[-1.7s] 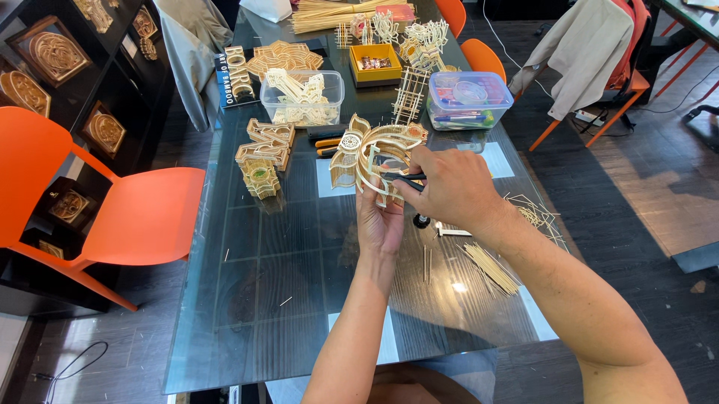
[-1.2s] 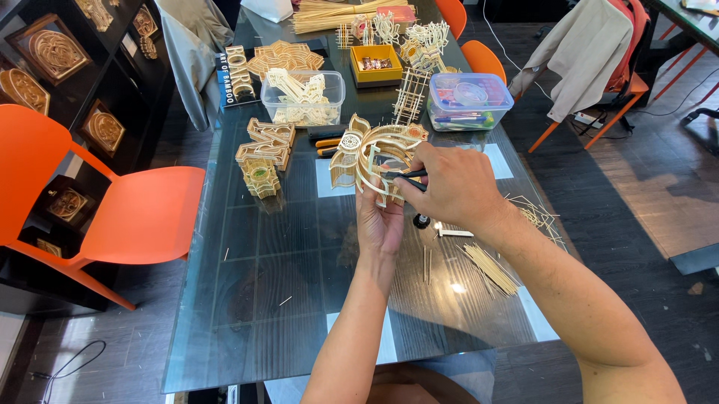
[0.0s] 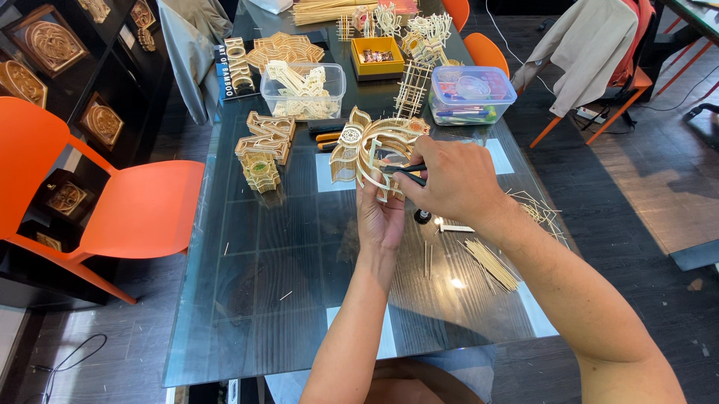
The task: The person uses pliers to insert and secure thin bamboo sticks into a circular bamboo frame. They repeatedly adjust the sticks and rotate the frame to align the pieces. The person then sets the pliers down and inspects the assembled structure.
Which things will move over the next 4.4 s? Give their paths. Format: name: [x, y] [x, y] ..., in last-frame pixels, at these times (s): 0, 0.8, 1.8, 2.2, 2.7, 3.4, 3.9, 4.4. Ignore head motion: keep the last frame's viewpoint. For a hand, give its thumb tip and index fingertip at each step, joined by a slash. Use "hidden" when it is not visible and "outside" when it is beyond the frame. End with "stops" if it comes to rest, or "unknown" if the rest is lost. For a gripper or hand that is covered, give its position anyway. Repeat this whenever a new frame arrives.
black-handled pliers: [406, 171] [405, 170] [404, 169] [404, 169] [410, 164] [393, 137] stops
right hand: [402, 177]/[419, 165] [402, 176]/[420, 165] [399, 175]/[419, 163] [399, 176]/[416, 163] [406, 173]/[422, 159] [387, 142]/[391, 132] [386, 144]/[385, 132] [380, 145]/[385, 133]

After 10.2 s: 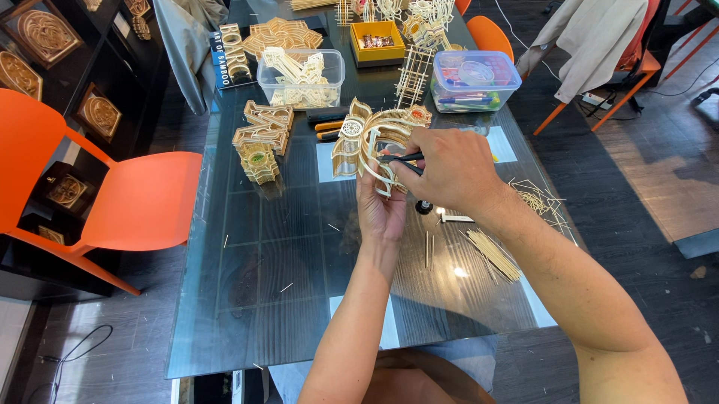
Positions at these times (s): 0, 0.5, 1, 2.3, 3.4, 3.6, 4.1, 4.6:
black-handled pliers: [404, 160] [404, 160] [406, 159] [414, 148] [403, 160] stops
right hand: [394, 165]/[414, 157] [394, 165]/[413, 157] [394, 165]/[416, 156] [405, 154]/[417, 145] [394, 165]/[415, 155] stops

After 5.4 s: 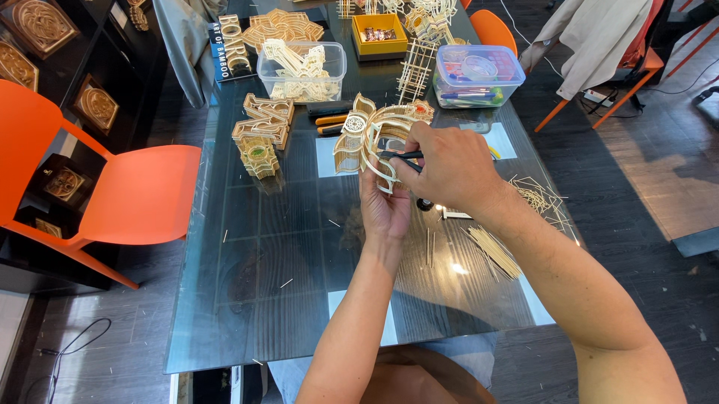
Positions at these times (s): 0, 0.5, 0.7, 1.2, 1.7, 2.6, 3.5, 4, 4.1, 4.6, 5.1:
black-handled pliers: [403, 157] [406, 157] [406, 155] [405, 155] [406, 155] [403, 157] [405, 154] [404, 156] [411, 150] [404, 120] [399, 120]
right hand: [396, 161]/[415, 152] [398, 162]/[419, 150] [397, 161]/[418, 149] [395, 160]/[415, 150] [399, 159]/[419, 148] [396, 163]/[413, 151] [395, 157]/[414, 147] [397, 163]/[415, 150] [403, 158]/[419, 145] [390, 130]/[391, 113] [392, 127]/[392, 113]

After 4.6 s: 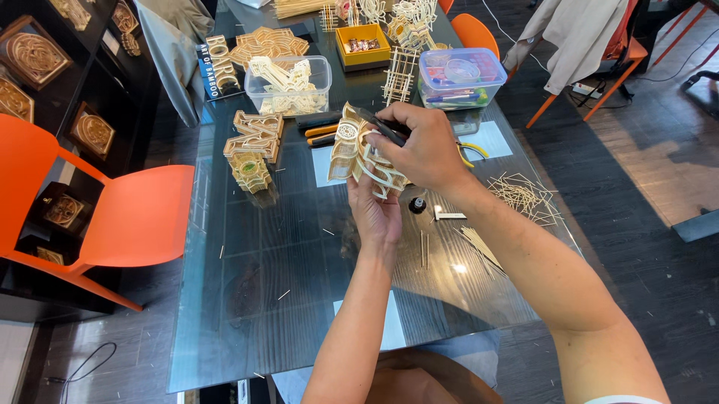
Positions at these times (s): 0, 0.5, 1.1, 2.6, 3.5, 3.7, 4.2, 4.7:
black-handled pliers: [384, 128] [380, 128] [394, 126] [394, 163] stops
right hand: [372, 138]/[371, 122] [374, 136]/[373, 122] [376, 133]/[391, 118] [386, 168]/[403, 157] stops

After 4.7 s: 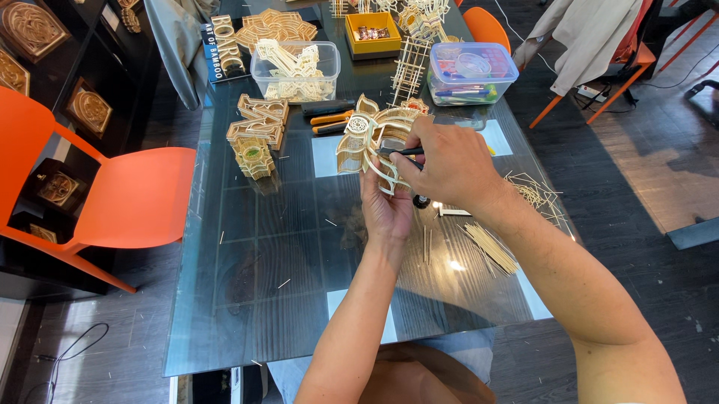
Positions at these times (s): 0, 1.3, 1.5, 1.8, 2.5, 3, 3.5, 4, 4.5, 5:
ornate curved bamboo frame: [373, 138] [361, 140] [362, 140] [368, 143] [373, 142] [363, 137] [342, 127] [362, 143] [374, 152] [372, 158]
black-handled pliers: [404, 154] [391, 159] [391, 159] [427, 135] [414, 126] [503, 126] [405, 207] [435, 177] [443, 181] [439, 184]
white C-shaped bracket: [380, 136] [366, 136] [367, 136] [370, 135] [420, 129] [465, 124] [382, 230] stops
left hand: [374, 157]/[368, 154] [368, 158]/[356, 154] [368, 157]/[356, 152] [369, 158]/[358, 152] [381, 153]/[369, 144] [352, 154]/[358, 148] [324, 145]/[340, 143] [337, 150]/[365, 153] [341, 153]/[379, 163] [336, 151]/[377, 167]
right hand: [396, 159]/[416, 149] [383, 159]/[405, 152] [383, 159]/[405, 152] [411, 133]/[423, 127] [388, 136]/[398, 106] [478, 122]/[483, 117] [394, 211]/[394, 204] [411, 183]/[427, 162] [412, 188]/[428, 165] [411, 193]/[427, 171]

